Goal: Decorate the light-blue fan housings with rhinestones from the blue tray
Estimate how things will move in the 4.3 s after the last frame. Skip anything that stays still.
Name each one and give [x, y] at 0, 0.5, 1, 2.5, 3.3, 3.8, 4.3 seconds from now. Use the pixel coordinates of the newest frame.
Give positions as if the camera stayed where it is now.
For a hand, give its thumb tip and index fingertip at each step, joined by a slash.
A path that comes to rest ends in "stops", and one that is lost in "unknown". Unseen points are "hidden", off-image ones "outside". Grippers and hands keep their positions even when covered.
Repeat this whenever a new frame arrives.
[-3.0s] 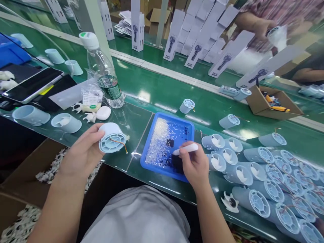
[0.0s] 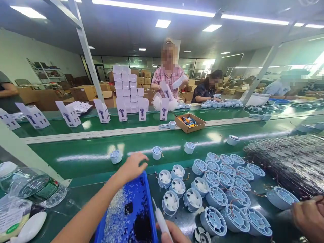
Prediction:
white rhinestone picker pen: hidden [158, 218] [143, 207] [133, 220] [132, 226] [139, 211] [148, 187]
light-blue fan housing: hidden [135, 159] [79, 212] [95, 148] [105, 148] [113, 148] [132, 155]
left hand: [144, 165]/[147, 163] [135, 162]/[135, 164] [65, 210]/[70, 203] [84, 141]/[90, 146] [99, 143]/[100, 145] [108, 141]/[108, 145] [133, 148]/[131, 151]

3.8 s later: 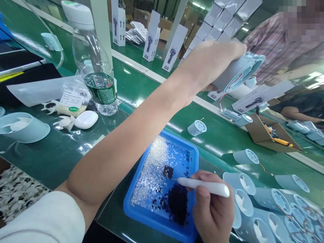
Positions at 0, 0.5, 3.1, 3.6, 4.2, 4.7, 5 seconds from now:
white rhinestone picker pen: [202, 186] [235, 173] [195, 177] [195, 176] [186, 190] [197, 186] [198, 174]
light-blue fan housing: [239, 73] [221, 112] [155, 99] [189, 92] [193, 94] [195, 96] [201, 95]
left hand: [248, 47]/[240, 60] [232, 103]/[225, 107] [173, 97]/[166, 89] [200, 90]/[191, 72] [205, 92]/[195, 75] [207, 90]/[196, 78] [216, 86]/[199, 79]
right hand: [199, 186]/[200, 178] [231, 177]/[238, 172] [192, 171]/[190, 176] [192, 170]/[190, 176] [179, 184]/[179, 187] [190, 179]/[191, 182] [192, 169]/[193, 170]

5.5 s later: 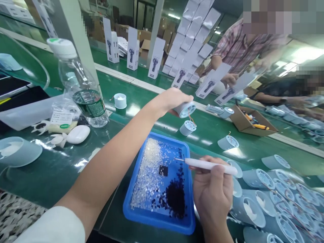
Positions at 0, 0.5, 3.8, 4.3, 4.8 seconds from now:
white rhinestone picker pen: [210, 166] [219, 158] hidden [195, 183] [202, 168]
light-blue fan housing: [185, 108] [201, 120] hidden hidden hidden
left hand: [195, 98]/[191, 103] [214, 111]/[203, 116] unknown
right hand: [216, 163]/[209, 160] [217, 160]/[219, 154] unknown

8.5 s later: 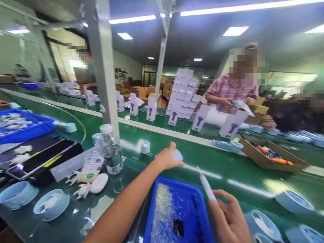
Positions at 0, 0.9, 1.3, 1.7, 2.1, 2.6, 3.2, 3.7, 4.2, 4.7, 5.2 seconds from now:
white rhinestone picker pen: hidden [206, 201] [209, 201] [204, 203] [193, 208] [222, 198] [223, 199] [214, 202] [209, 201] stops
light-blue fan housing: [177, 157] [211, 177] stops
light-blue fan housing: [145, 146] [157, 147] [168, 136] [173, 137] [179, 145] [199, 164] [206, 170] [217, 178] [192, 155] [173, 162] [173, 162]
left hand: [186, 166]/[178, 150] [159, 149]/[158, 143] [173, 129]/[164, 126] [174, 124]/[171, 130] [181, 134]/[178, 139] [202, 154]/[196, 158] [209, 160]/[200, 163] [207, 151]/[197, 169] [198, 160]/[185, 149] [168, 149]/[161, 141] [142, 149]/[137, 143]

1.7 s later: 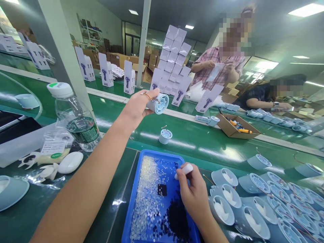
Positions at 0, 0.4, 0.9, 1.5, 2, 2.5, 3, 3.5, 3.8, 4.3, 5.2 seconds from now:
white rhinestone picker pen: [184, 171] [175, 176] [202, 165] [202, 165] [194, 169] [189, 168] [190, 168] [190, 169] [194, 169] [193, 169] [184, 171]
light-blue fan housing: [158, 103] [165, 115] [186, 135] [194, 139] [217, 145] [178, 126] [157, 135] stops
light-blue fan housing: hidden hidden hidden hidden [101, 122] [101, 122] [101, 122] [103, 126] [102, 127] [141, 120] [155, 118]
left hand: [159, 90]/[155, 99] [166, 105]/[163, 111] [187, 126]/[180, 131] [193, 132]/[183, 135] [195, 121]/[182, 140] [182, 133]/[169, 123] [152, 125]/[144, 117] [122, 126]/[116, 121] [122, 128]/[119, 122] [148, 118]/[143, 111] [165, 102]/[165, 107]
right hand: [180, 169]/[179, 174] [173, 176]/[172, 180] [200, 166]/[198, 159] [200, 164]/[197, 159] [194, 174]/[182, 169] [189, 167]/[187, 162] [189, 163]/[186, 165] [185, 165]/[185, 171] [190, 164]/[188, 171] [189, 164]/[188, 170] [181, 168]/[181, 171]

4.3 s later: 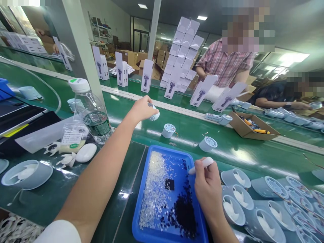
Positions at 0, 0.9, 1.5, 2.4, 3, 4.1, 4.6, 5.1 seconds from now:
white rhinestone picker pen: [201, 165] [193, 167] [201, 173] [213, 161] [202, 154] [280, 185] [208, 164] [202, 162]
light-blue fan housing: [153, 113] [172, 108] [191, 112] [230, 123] hidden hidden [213, 84] [175, 93]
left hand: [158, 113]/[152, 106] [176, 97]/[176, 101] [180, 110]/[179, 113] [204, 125]/[192, 129] [215, 120]/[203, 129] [238, 198]/[236, 198] [168, 87]/[169, 87] [159, 79]/[161, 81]
right hand: [198, 160]/[197, 166] [190, 163]/[189, 167] [199, 170]/[197, 168] [212, 161]/[210, 159] [210, 161]/[189, 161] [273, 196]/[283, 187] [210, 160]/[201, 163] [203, 158]/[196, 162]

